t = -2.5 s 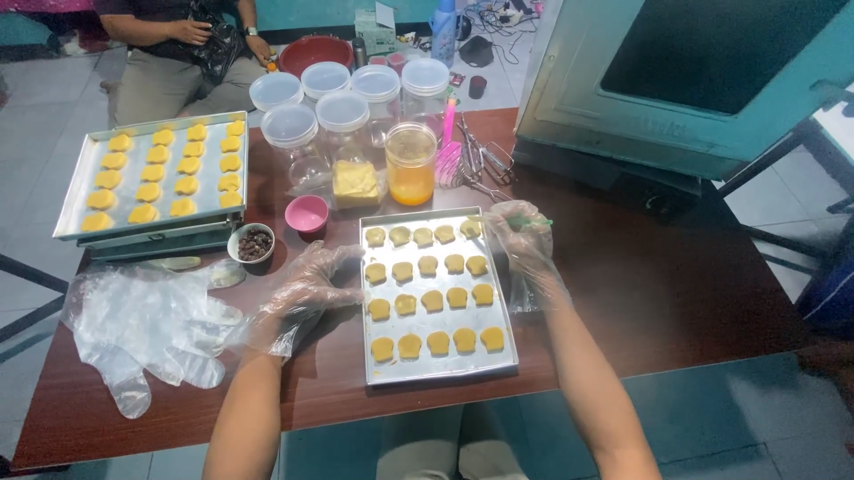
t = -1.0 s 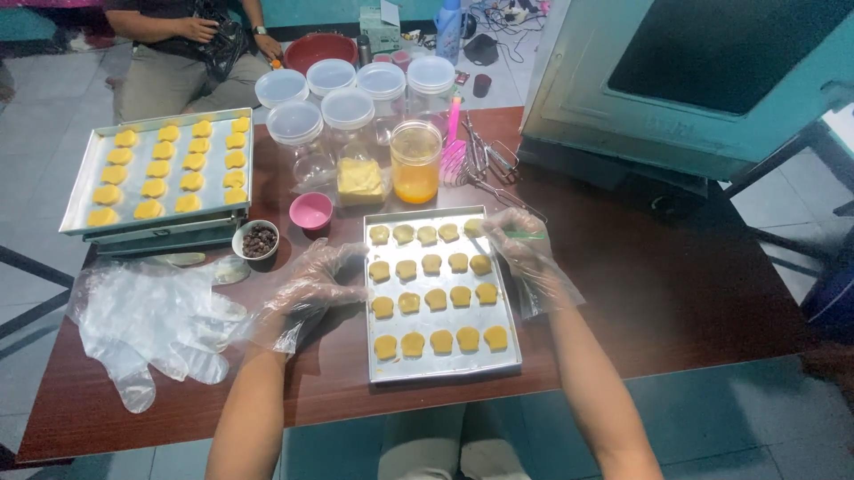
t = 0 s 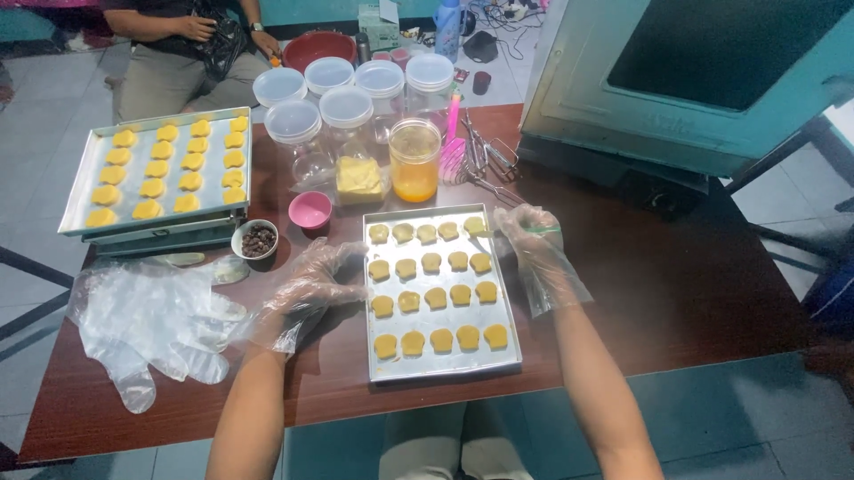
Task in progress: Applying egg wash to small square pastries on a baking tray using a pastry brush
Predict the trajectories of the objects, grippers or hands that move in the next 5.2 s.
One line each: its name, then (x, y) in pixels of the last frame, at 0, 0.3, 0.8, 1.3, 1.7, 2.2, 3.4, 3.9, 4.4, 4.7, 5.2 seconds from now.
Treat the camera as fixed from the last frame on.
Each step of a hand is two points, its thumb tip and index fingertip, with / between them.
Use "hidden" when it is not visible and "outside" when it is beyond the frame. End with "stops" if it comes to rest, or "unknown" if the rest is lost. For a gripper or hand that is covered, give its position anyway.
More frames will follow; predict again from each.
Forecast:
right hand: (481, 214)/(495, 230) (481, 208)/(492, 228) (472, 214)/(482, 233) (471, 214)/(475, 230) (487, 208)/(485, 224) (491, 201)/(489, 223) (503, 203)/(497, 221) stops

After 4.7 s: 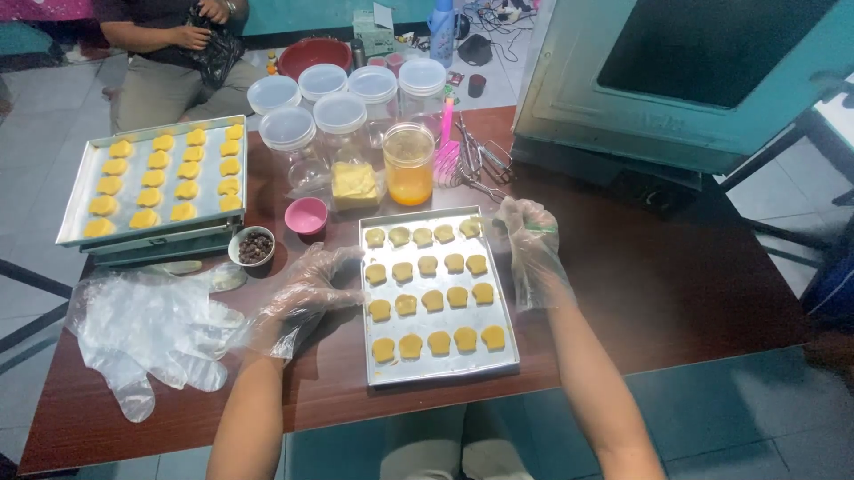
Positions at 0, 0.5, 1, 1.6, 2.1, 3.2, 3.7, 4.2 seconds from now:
green-handled pastry brush: (515, 223) (514, 223) (513, 214) (415, 127) (413, 137) (423, 139) (428, 137) (428, 133)
left hand: (374, 310)/(378, 264) (378, 310)/(380, 263) (370, 307)/(373, 263) (367, 305)/(366, 259) (362, 300)/(363, 258) (357, 298)/(361, 255) (351, 291)/(366, 252) (350, 296)/(359, 254)
right hand: (495, 200)/(494, 218) (495, 201)/(497, 223) (494, 202)/(498, 205) (395, 130)/(399, 123) (409, 147)/(410, 147) (412, 142)/(420, 141) (428, 122)/(439, 135) (450, 95)/(431, 90)

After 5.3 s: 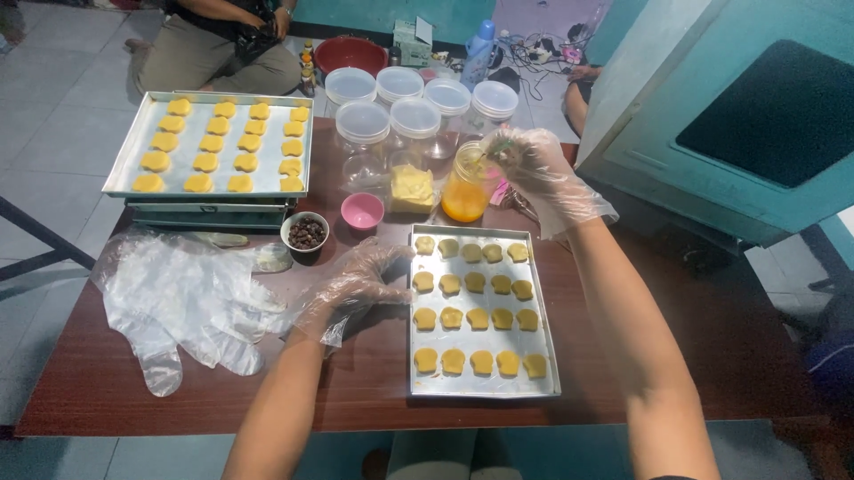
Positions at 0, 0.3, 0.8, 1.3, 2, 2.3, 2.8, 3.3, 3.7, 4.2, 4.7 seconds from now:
green-handled pastry brush: (495, 155) (509, 143) (496, 161) (492, 158) (519, 207) (490, 234) (480, 252) (468, 267) (467, 264) (467, 269) (471, 272)
left hand: (417, 309)/(422, 264) (420, 307)/(425, 261) (420, 303)/(429, 261) (409, 300)/(413, 267) (429, 304)/(435, 263) (414, 306)/(417, 264) (418, 309)/(420, 266) (423, 310)/(424, 266) (427, 313)/(427, 268) (429, 313)/(427, 268) (435, 316)/(431, 270)
right hand: (483, 151)/(484, 142) (492, 130)/(499, 128) (484, 162)/(501, 148) (484, 148)/(492, 140) (514, 200)/(530, 195) (493, 227)/(507, 218) (477, 247)/(495, 240) (457, 261)/(472, 253) (459, 260)/(471, 253) (463, 261)/(470, 253) (459, 270)/(466, 263)

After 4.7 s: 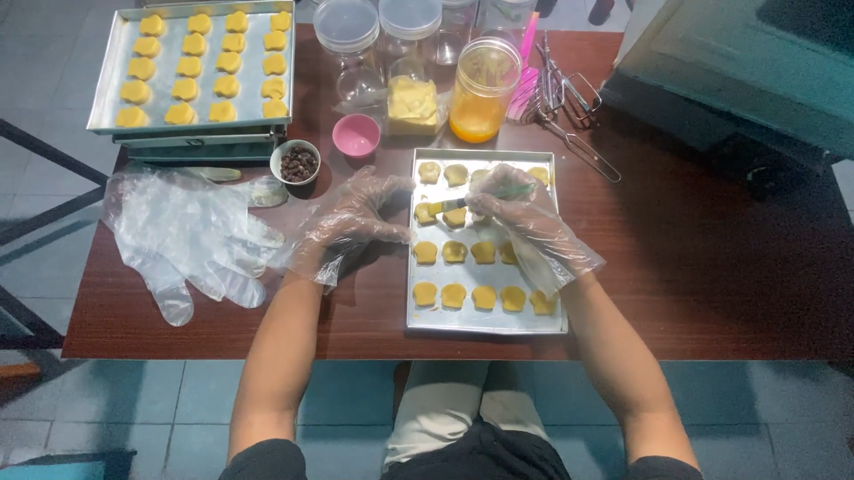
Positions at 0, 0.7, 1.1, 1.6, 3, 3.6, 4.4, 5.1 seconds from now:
right hand: (459, 198)/(469, 190) (457, 201)/(470, 194) (464, 203)/(474, 200) (464, 209)/(474, 206) (457, 217)/(460, 207) (455, 221)/(460, 215) (462, 211)/(464, 203) (463, 217)/(467, 205)

